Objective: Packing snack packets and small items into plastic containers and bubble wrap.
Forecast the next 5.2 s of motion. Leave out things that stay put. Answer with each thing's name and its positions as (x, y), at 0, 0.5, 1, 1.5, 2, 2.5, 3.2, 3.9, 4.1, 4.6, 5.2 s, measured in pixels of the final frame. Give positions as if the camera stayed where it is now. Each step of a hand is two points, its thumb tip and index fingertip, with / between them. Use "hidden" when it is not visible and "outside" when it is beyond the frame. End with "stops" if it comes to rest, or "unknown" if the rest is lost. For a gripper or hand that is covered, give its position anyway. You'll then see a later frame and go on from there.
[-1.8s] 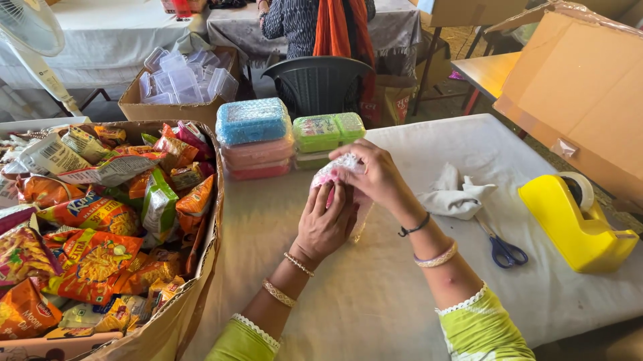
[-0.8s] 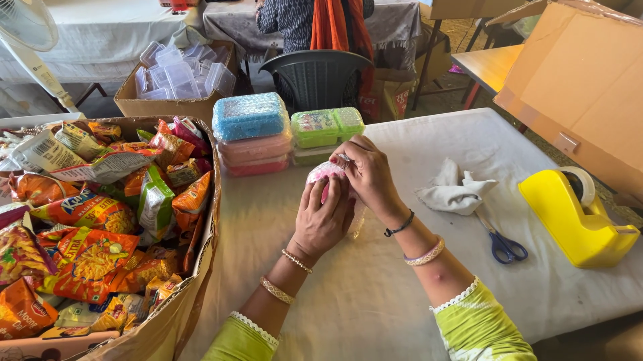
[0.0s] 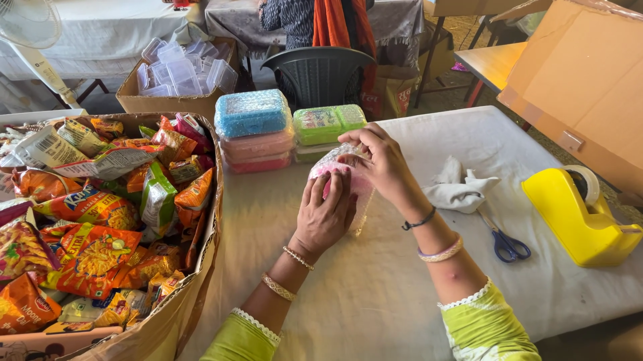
pink plastic container in bubble wrap: (347, 191) (343, 191) (343, 191) (336, 196) (336, 199) (335, 196) (338, 198) (338, 193) (342, 191) (343, 197) (335, 199)
left hand: (352, 196)/(345, 168) (351, 194)/(344, 166) (348, 192)/(341, 165) (320, 167)/(317, 148) (318, 168)/(314, 168) (318, 167)/(315, 163) (313, 175)/(316, 169) (308, 168)/(307, 166) (335, 186)/(332, 175) (342, 188)/(335, 170) (332, 188)/(330, 162)
right hand: (339, 156)/(343, 139) (346, 156)/(350, 149) (341, 156)/(345, 146) (334, 163)/(336, 149) (340, 166)/(338, 159) (336, 163)/(337, 154) (339, 167)/(345, 157) (340, 159)/(349, 154) (343, 159)/(351, 153) (342, 162)/(339, 155) (334, 182)/(341, 175)

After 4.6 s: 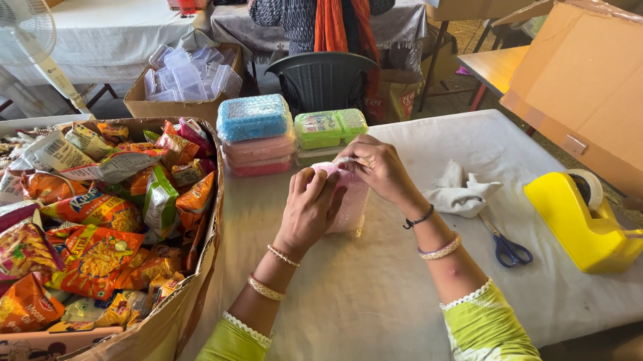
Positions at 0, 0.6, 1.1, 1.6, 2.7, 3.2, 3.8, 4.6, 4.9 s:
left hand: (342, 190)/(335, 172) (333, 190)/(331, 164) (334, 188)/(333, 174) (325, 193)/(336, 179) (338, 183)/(333, 159) (342, 182)/(328, 153) (339, 183)/(331, 164) (330, 187)/(329, 168) (325, 189)/(333, 172)
right hand: (342, 164)/(340, 157) (335, 184)/(342, 177) (344, 152)/(346, 145) (339, 164)/(335, 158) (340, 180)/(339, 164) (346, 179)/(342, 162) (346, 177)/(341, 162) (338, 184)/(332, 162) (338, 180)/(332, 161)

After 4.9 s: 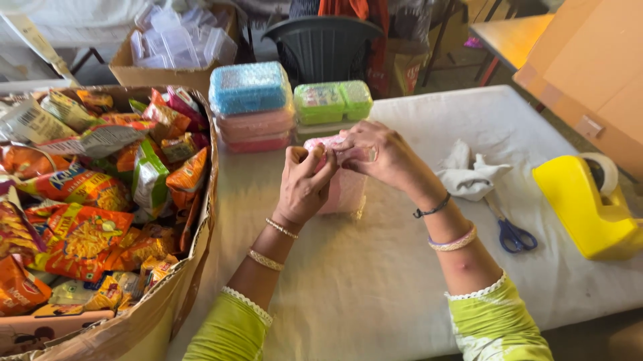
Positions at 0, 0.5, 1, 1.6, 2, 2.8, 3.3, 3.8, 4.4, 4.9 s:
strip of clear tape: hidden hidden hidden hidden hidden (627, 202) (632, 203) (640, 224) (618, 254) (357, 176)
left hand: (327, 171)/(336, 153) (341, 159)/(327, 140) (345, 170)/(329, 144) stops
right hand: (342, 162)/(336, 142) (347, 165)/(339, 148) (350, 170)/(345, 137) (629, 177)/(639, 181) (624, 204)/(634, 206) outside outside (642, 230)/outside (623, 248)/(623, 249) (354, 186)/(359, 187)

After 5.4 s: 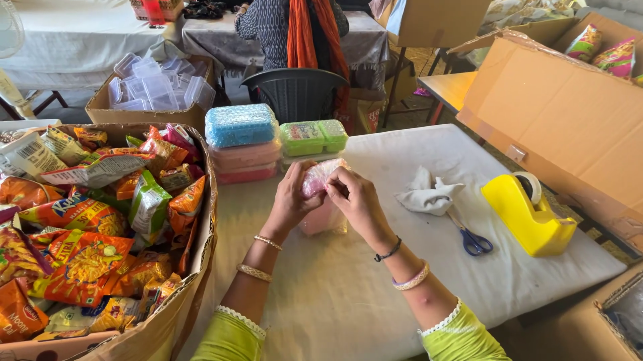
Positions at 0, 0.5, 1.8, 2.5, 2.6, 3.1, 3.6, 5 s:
left hand: (325, 193)/(315, 164) (325, 193)/(316, 165) (331, 183)/(320, 163) (332, 187)/(322, 161) (333, 186)/(321, 161) (327, 186)/(322, 153) (317, 178)/(316, 165) (330, 205)/(303, 165)
right hand: (328, 186)/(332, 184) (330, 187)/(343, 173) (333, 186)/(331, 161) (334, 192)/(332, 163) (334, 191)/(332, 163) (336, 192)/(335, 164) (335, 192)/(335, 164) (338, 193)/(340, 161)

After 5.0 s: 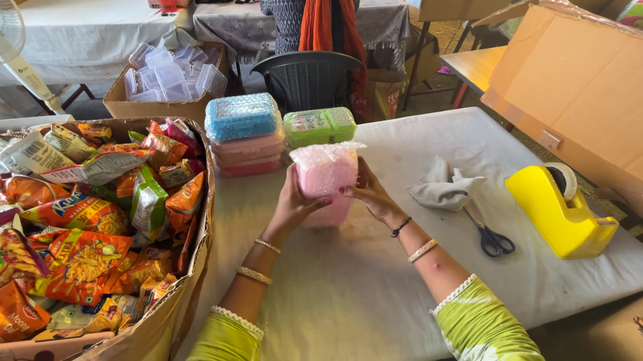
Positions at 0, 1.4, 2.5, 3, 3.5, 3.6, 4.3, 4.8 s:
left hand: (332, 202)/(306, 160) (336, 188)/(309, 151) (331, 183)/(314, 157) stops
right hand: (341, 189)/(345, 154) (349, 153)/(351, 130) (344, 154)/(353, 142) (345, 156)/(348, 132) (347, 144)/(358, 131) (347, 144)/(356, 132) (348, 149)/(371, 149) (342, 167)/(362, 175)

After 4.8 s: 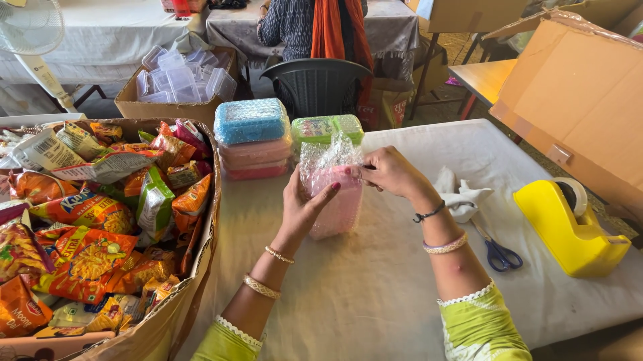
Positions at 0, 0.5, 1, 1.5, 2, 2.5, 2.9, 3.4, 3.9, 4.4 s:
pink plastic container in bubble wrap: (334, 193) (332, 192) (331, 195) (328, 197) (327, 198) (327, 199) stops
left hand: (336, 184)/(320, 155) (335, 182)/(320, 156) (333, 184)/(316, 158) (319, 175)/(314, 162) (330, 180)/(320, 167) (329, 184)/(325, 176) (337, 187)/(324, 166) (336, 186)/(315, 159) (333, 187)/(323, 178) (334, 186)/(326, 176)
right hand: (349, 171)/(368, 181) (345, 167)/(357, 173) (342, 166)/(358, 161) (337, 175)/(339, 169) (332, 185)/(334, 159) (343, 190)/(332, 168) (342, 191)/(336, 172) (335, 184)/(334, 174) (328, 168)/(335, 165) (338, 174)/(338, 166)

